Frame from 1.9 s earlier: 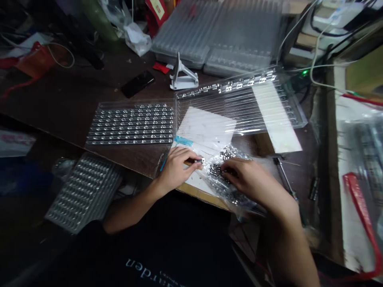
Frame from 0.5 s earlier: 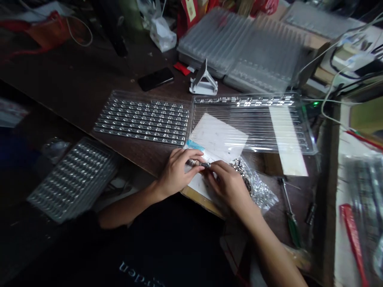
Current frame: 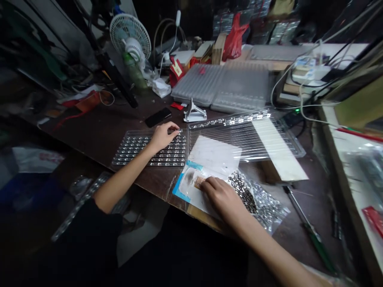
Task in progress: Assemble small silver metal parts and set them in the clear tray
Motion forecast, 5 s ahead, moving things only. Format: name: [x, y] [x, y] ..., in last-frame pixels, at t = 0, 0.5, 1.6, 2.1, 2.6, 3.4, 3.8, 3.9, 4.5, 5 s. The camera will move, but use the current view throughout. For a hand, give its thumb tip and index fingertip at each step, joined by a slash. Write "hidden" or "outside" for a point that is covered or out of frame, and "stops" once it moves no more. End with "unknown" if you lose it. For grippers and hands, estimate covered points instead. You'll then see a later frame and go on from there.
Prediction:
small silver metal part: hidden hidden hidden [199, 183] [204, 185] [195, 185] [211, 184] [212, 184] [211, 184] [205, 184]
left hand: [179, 131]/[179, 130] [180, 133]/[180, 133] [227, 124]/[225, 125] [194, 182]/[199, 180] [202, 186]/[205, 183] [193, 186]/[193, 184] [210, 185]/[208, 184] [212, 186]/[209, 185] [211, 185]/[208, 185] [202, 185]/[201, 184]
right hand: [207, 189]/[203, 189] [222, 186]/[218, 188] [236, 204]/[236, 201] [234, 190]/[225, 189] [222, 185]/[213, 183] [205, 190]/[198, 187] [226, 195]/[224, 195] [226, 195]/[224, 198] [223, 195]/[222, 197] [224, 192]/[215, 189]

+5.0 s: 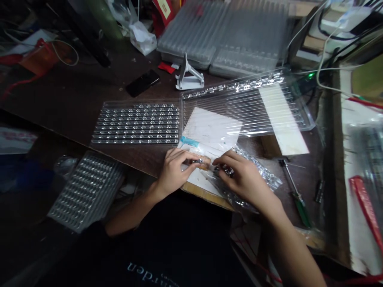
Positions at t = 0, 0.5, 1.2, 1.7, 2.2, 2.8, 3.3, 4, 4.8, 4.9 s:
small silver metal part: [202, 161] [174, 139] [168, 100] hidden hidden hidden hidden hidden hidden hidden
small silver metal part: hidden hidden hidden hidden hidden [201, 159] [201, 162] [192, 156] [208, 159] [209, 160]
left hand: [199, 161]/[197, 161] [171, 138]/[171, 137] [169, 102]/[170, 101] [166, 100]/[170, 99] [244, 87]/[242, 86] [197, 158]/[199, 157] [197, 160]/[197, 161] [191, 156]/[192, 156] [209, 161]/[207, 163] [209, 161]/[207, 163]
right hand: [222, 168]/[212, 165] [203, 166]/[193, 164] [211, 164]/[201, 162] [217, 170]/[214, 175] [226, 164]/[218, 163] [222, 162]/[212, 160] [212, 161]/[206, 161] [220, 158]/[213, 154] [225, 159]/[220, 160] [225, 158]/[219, 159]

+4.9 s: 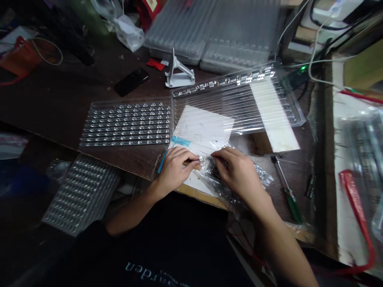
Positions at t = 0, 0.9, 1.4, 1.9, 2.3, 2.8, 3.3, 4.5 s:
small silver metal part: [200, 159] [166, 100] hidden hidden hidden hidden hidden hidden
small silver metal part: hidden hidden hidden hidden [235, 100] [191, 161] [190, 161] [199, 159]
left hand: [200, 160]/[198, 162] [164, 100]/[165, 100] [159, 101]/[161, 103] [236, 82]/[237, 81] [235, 99]/[236, 99] [187, 159]/[190, 158] [187, 160]/[190, 160] [196, 160]/[196, 159]
right hand: [216, 157]/[211, 158] [203, 163]/[194, 156] [215, 166]/[211, 163] [218, 170]/[214, 173] [215, 169]/[211, 170] [217, 168]/[209, 168] [202, 160]/[196, 163] [209, 155]/[203, 154]

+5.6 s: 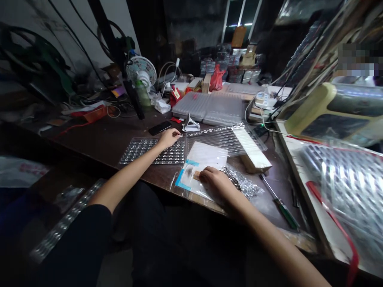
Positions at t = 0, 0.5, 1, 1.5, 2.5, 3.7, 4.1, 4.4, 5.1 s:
small silver metal part: hidden hidden hidden [207, 155] [199, 171] [201, 176] [199, 172] [196, 173] [208, 174]
left hand: [179, 137]/[180, 136] [183, 138]/[184, 138] [233, 129]/[233, 129] [207, 153]/[209, 153] [197, 170]/[199, 171] [200, 176]/[200, 176] [197, 171]/[198, 171] [196, 173]/[197, 172] [206, 173]/[205, 173]
right hand: [202, 179]/[201, 180] [205, 179]/[199, 177] [214, 185]/[213, 186] [216, 185]/[213, 186] [207, 173]/[203, 175] [205, 173]/[203, 174] [206, 173]/[202, 173] [202, 178]/[198, 179] [227, 181]/[224, 181]

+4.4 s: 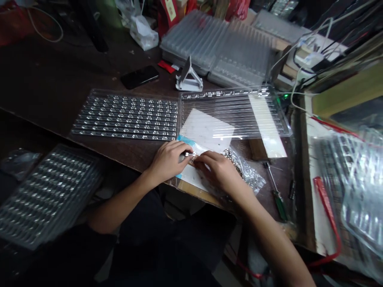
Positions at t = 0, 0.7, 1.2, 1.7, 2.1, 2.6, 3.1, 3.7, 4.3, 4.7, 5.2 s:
small silver metal part: [191, 155] [208, 159] [206, 161] [192, 143] [170, 97] [177, 98] [176, 99] hidden hidden hidden hidden
small silver metal part: hidden hidden hidden hidden hidden hidden hidden hidden hidden [275, 107] [201, 160]
left hand: [191, 155]/[192, 154] [205, 159]/[204, 158] [204, 162]/[202, 162] [185, 142]/[187, 139] [167, 97]/[170, 96] [173, 98]/[175, 97] [172, 98]/[174, 98] [166, 98]/[166, 100] [266, 94]/[265, 90] [264, 110]/[267, 108] [198, 158]/[198, 158]
right hand: [198, 163]/[193, 162] [228, 166]/[224, 166] [228, 157]/[219, 156] [202, 162]/[195, 164] [202, 163]/[195, 165] [204, 163]/[197, 161] [209, 163]/[202, 159] [225, 166]/[220, 161] [229, 174]/[220, 175] [224, 173]/[218, 172] [224, 160]/[216, 160]

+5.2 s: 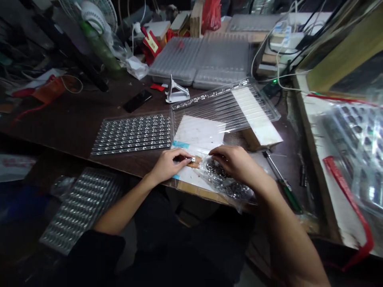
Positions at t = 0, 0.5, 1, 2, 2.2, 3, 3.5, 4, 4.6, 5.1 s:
small silver metal part: [193, 159] [190, 161] [185, 157] [198, 159] [192, 153] [189, 155] [165, 113] [167, 114] hidden hidden
left hand: [190, 158]/[191, 158] [188, 159]/[190, 160] [184, 157]/[185, 156] [196, 161]/[195, 160] [190, 156]/[190, 155] [189, 157]/[188, 152] [162, 117]/[164, 114] [164, 114]/[165, 113] [171, 107]/[173, 106] [181, 122]/[182, 121]
right hand: [214, 156]/[208, 157] [202, 157]/[198, 158] [195, 163]/[190, 163] [210, 158]/[207, 159] [206, 157]/[202, 159] [200, 158]/[195, 160] [193, 165]/[187, 163] [200, 160]/[191, 154] [216, 167]/[212, 169] [214, 167]/[208, 170]

